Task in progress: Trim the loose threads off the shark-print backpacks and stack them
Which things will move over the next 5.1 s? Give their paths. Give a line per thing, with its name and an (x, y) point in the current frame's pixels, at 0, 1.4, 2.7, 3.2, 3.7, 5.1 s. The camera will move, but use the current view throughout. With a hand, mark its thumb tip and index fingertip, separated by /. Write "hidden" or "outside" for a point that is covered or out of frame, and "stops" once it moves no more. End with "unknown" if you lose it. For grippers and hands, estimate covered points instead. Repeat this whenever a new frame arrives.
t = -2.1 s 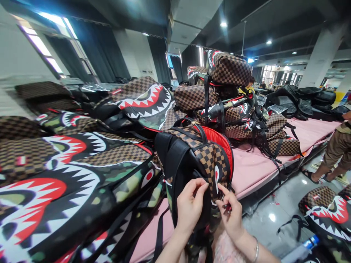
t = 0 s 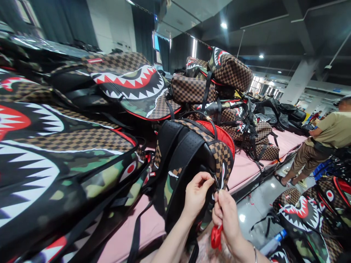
shark-print checkered and camo backpack: (193, 172) (207, 171) (203, 178) (206, 182) (202, 188) (202, 185)
thread snips with red ribbon: (220, 190) (230, 156) (238, 145) (214, 162) (202, 171) (198, 146)
left hand: (213, 179)/(211, 182) (215, 140)/(212, 143) (185, 160)/(169, 143) (182, 174)/(172, 160) (179, 164)/(179, 169) (186, 186)/(186, 178)
right hand: (221, 192)/(217, 203) (228, 157)/(227, 156) (234, 141)/(233, 141) (222, 169)/(217, 161) (206, 174)/(208, 174) (195, 150)/(195, 143)

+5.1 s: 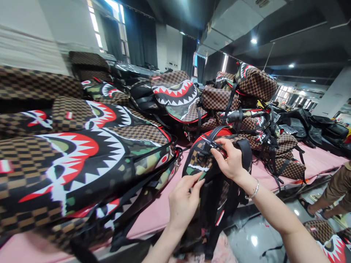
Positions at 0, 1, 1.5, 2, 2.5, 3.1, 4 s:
shark-print checkered and camo backpack: (216, 183) (220, 181) (218, 180) (215, 179) (215, 176) stops
thread snips with red ribbon: (216, 147) (208, 186) (230, 159) (217, 164) (214, 168) (209, 164) (217, 166)
left hand: (203, 181)/(204, 174) (211, 177)/(209, 174) (204, 173)/(203, 167) (201, 166)/(203, 166) (198, 162)/(198, 163) stops
right hand: (213, 150)/(215, 144) (213, 172)/(207, 175) (219, 158)/(219, 163) (213, 167)/(216, 160) (215, 167)/(215, 164) (212, 164)/(212, 165) (217, 164)/(217, 165)

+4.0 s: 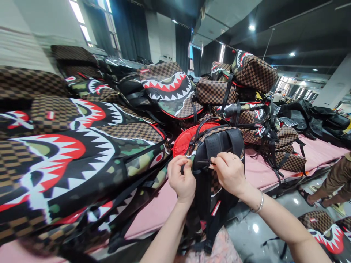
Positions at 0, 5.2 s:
shark-print checkered and camo backpack: (210, 175) (29, 118)
left hand: (188, 161)/(190, 163) (235, 226)/(238, 218)

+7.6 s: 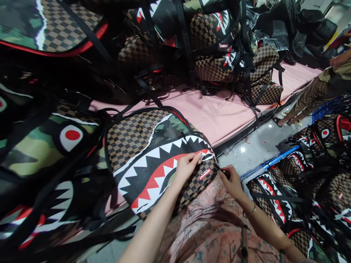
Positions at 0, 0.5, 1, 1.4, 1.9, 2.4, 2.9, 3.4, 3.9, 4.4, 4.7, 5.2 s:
shark-print checkered and camo backpack: (160, 161) (159, 162) (160, 162) (162, 163) (161, 164) (162, 164) (160, 164) (158, 164) (157, 165) (156, 165) (156, 166) (153, 168)
thread snips with red ribbon: (222, 172) (222, 175) (224, 173) (221, 166) (217, 165) (216, 166) (208, 172) (205, 176) (208, 178) (209, 180) (212, 185) (205, 186)
left hand: (201, 157)/(203, 159) (205, 170)/(206, 173) (198, 163)/(200, 168) (197, 177)/(195, 183) (196, 176)/(195, 183) (196, 176)/(195, 184) (196, 176)/(196, 184) (195, 176)/(196, 183) (195, 176)/(197, 182) stops
right hand: (221, 173)/(221, 172) (222, 179)/(221, 176) (222, 175)/(220, 172) (222, 167)/(220, 165) (219, 166)/(216, 165) (219, 166)/(216, 164) (211, 171)/(208, 171) (210, 174)/(208, 174) (215, 178)/(211, 177) (212, 180)/(210, 179) (213, 187)/(211, 182) (206, 189)/(204, 187)

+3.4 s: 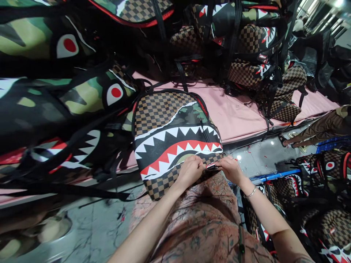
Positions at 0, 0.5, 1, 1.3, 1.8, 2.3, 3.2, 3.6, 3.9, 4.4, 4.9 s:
thread snips with red ribbon: (213, 167) (214, 169) (215, 171) (216, 177) (210, 176) (233, 163) (229, 155) (230, 156) (225, 158) (221, 159) (231, 153)
left hand: (204, 164)/(203, 170) (203, 164)/(203, 170) (203, 163)/(203, 169) (203, 164)/(203, 170) (202, 164)/(204, 168) (214, 192)/(219, 195) (214, 159)/(214, 162) (214, 158)/(214, 162) (212, 158)/(213, 162) (203, 155)/(202, 160) (196, 201)/(198, 200)
right hand: (218, 167)/(215, 166) (220, 172)/(217, 169) (218, 173)/(216, 171) (217, 180)/(216, 175) (210, 179)/(209, 177) (232, 164)/(232, 163) (226, 159)/(225, 160) (227, 160)/(226, 160) (220, 162)/(220, 162) (216, 165)/(215, 165) (232, 149)/(227, 149)

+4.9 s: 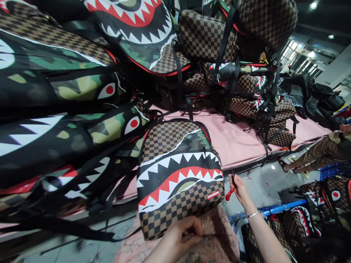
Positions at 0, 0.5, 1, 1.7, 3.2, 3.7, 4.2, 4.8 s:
shark-print checkered and camo backpack: (180, 175) (179, 174) (177, 169) (176, 166) (176, 168) (185, 166) (198, 164) (188, 169)
thread snips with red ribbon: (233, 180) (210, 146) (202, 139) (204, 136) (233, 167) (233, 187) (197, 189) hidden
left hand: (198, 240)/(199, 238) (193, 144)/(196, 145) (193, 137)/(193, 138) (197, 134)/(198, 134) (181, 199)/(187, 188) unknown
right hand: (235, 176)/(229, 176) (212, 146)/(211, 146) (203, 140)/(201, 139) (203, 136)/(204, 139) (228, 163)/(226, 170) (236, 175)/(230, 174) (201, 188)/(187, 186) (210, 215)/(197, 198)

